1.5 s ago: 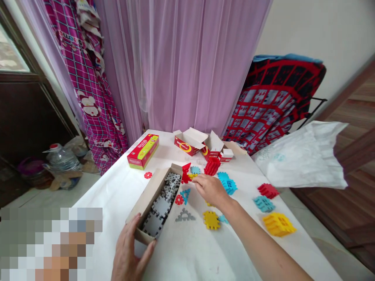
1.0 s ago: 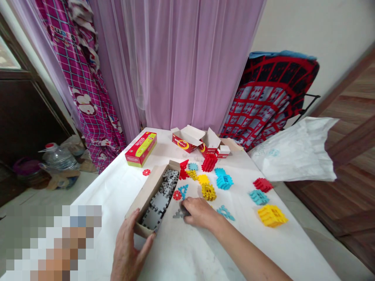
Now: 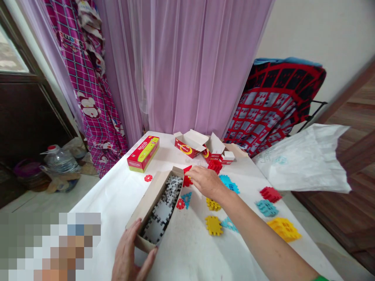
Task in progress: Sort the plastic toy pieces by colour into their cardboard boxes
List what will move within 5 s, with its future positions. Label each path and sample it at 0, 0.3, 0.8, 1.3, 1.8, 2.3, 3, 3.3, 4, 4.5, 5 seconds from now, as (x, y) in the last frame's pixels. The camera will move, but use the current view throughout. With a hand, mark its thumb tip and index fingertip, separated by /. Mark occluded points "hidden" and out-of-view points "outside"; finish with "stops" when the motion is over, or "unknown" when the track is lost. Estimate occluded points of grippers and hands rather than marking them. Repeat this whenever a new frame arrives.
blue cardboard box: (161, 209) (159, 208) (155, 204) (157, 205) (158, 201) (159, 203) (159, 204) (159, 205) (159, 202) (163, 212) (159, 212)
left hand: (149, 246)/(140, 222) (148, 245)/(139, 222) (113, 235)/(109, 214) (105, 219)/(114, 212) (96, 220)/(107, 212) (129, 229)/(132, 219) (123, 224)/(127, 219) (109, 218)/(112, 216) (127, 181)/(125, 182) (133, 230)/(135, 235) (129, 225)/(129, 209)
right hand: (192, 179)/(184, 176) (191, 175)/(186, 168) (187, 177)/(180, 175) (189, 181)/(185, 184) (190, 182)/(185, 181) (195, 188)/(185, 187) (192, 180)/(183, 181) (180, 166)/(176, 164) (177, 162)/(175, 164) (191, 185)/(186, 186) (189, 191)/(178, 186)

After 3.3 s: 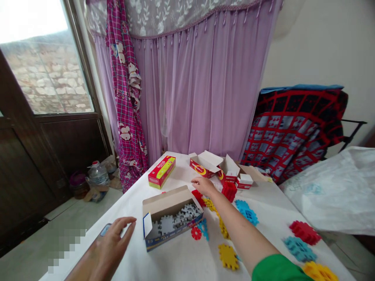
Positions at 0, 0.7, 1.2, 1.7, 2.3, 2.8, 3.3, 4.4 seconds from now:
left hand: (134, 221)/(135, 221) (149, 192)/(147, 193) (151, 234)/(152, 240) (148, 230)/(149, 217) (152, 232)/(150, 212) (151, 226)/(155, 217) (153, 243)/(159, 221) (147, 244)/(147, 212)
right hand: (194, 185)/(191, 183) (191, 180)/(189, 183) (203, 204)/(198, 205) (201, 211)/(192, 204) (201, 210)/(193, 204) (200, 209)/(194, 205) (202, 213)/(194, 208) (180, 231)/(174, 222)

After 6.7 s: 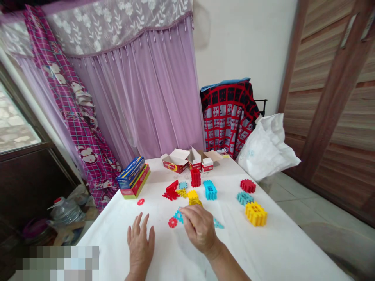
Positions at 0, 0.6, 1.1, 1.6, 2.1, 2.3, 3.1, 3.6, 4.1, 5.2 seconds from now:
red round gear piece: (141, 202) (141, 202) (141, 202) (142, 201) (146, 202) (150, 202) (169, 219) stops
open red cardboard box with yellow ring logo: (175, 161) (175, 161) (175, 161) (175, 161) (175, 161) (175, 161) (175, 161) (176, 160) (175, 159) (140, 233)
left hand: (149, 230)/(148, 214) (147, 238)/(148, 228) (148, 239)/(150, 228) (147, 207)/(143, 201) (149, 208)/(146, 201) (151, 210)/(150, 202) (167, 212)/(169, 205) (177, 167)/(174, 163) (177, 162)/(173, 159) (163, 193)/(159, 185)
right hand: (187, 214)/(177, 209) (223, 179)/(220, 175) (222, 196)/(220, 192) (220, 206)/(216, 207) (220, 207)/(218, 206) (219, 206)/(217, 205) (223, 205)/(220, 204) (224, 200)/(220, 202) (223, 200)/(219, 203) (223, 208)/(220, 206)

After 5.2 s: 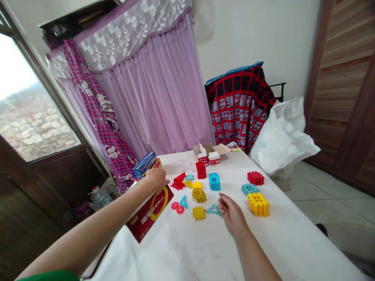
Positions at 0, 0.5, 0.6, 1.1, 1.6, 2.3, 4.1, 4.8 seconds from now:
open red cardboard box with yellow ring logo: (149, 212) (151, 215) (152, 214) (146, 215) (149, 204) (144, 199) hidden hidden
left hand: (167, 181)/(164, 174) (159, 191)/(156, 186) (158, 198)/(155, 193) (150, 236)/(152, 232) (149, 225)/(154, 220) (152, 232)/(156, 218) unknown

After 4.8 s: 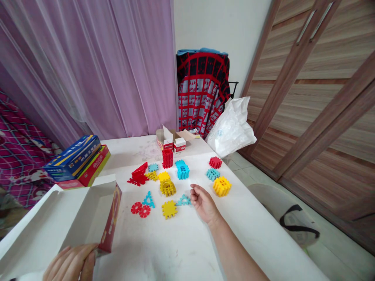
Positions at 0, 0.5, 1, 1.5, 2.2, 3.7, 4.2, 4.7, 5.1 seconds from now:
open red cardboard box with yellow ring logo: hidden (92, 218) (91, 220) (97, 225) (99, 224) (99, 222) stops
light blue triangle piece: (184, 201) (184, 201) (182, 202) (182, 205) (193, 199) stops
right hand: (194, 188)/(192, 186) (185, 195)/(184, 193) (183, 198)/(183, 196) (184, 206)/(176, 203) (171, 215)/(167, 204) (167, 222)/(166, 207) (172, 223)/(166, 208) stops

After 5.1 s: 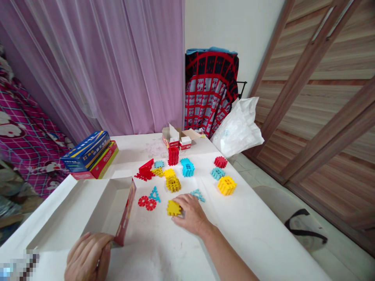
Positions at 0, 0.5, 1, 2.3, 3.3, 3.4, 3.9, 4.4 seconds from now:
open red cardboard box with yellow ring logo: (111, 209) (112, 209) (111, 211) (105, 215) (103, 215) (101, 216) (100, 216) (103, 214)
yellow square piece: (174, 208) (174, 208) (175, 207) (174, 208) (151, 196) (136, 191) (112, 195) (111, 200)
right hand: (175, 217)/(172, 203) (176, 216)/(172, 203) (177, 214)/(173, 203) (178, 211)/(175, 202) (157, 202)/(157, 192) (143, 196)/(144, 187) (121, 192)/(122, 182) (179, 180)/(177, 177)

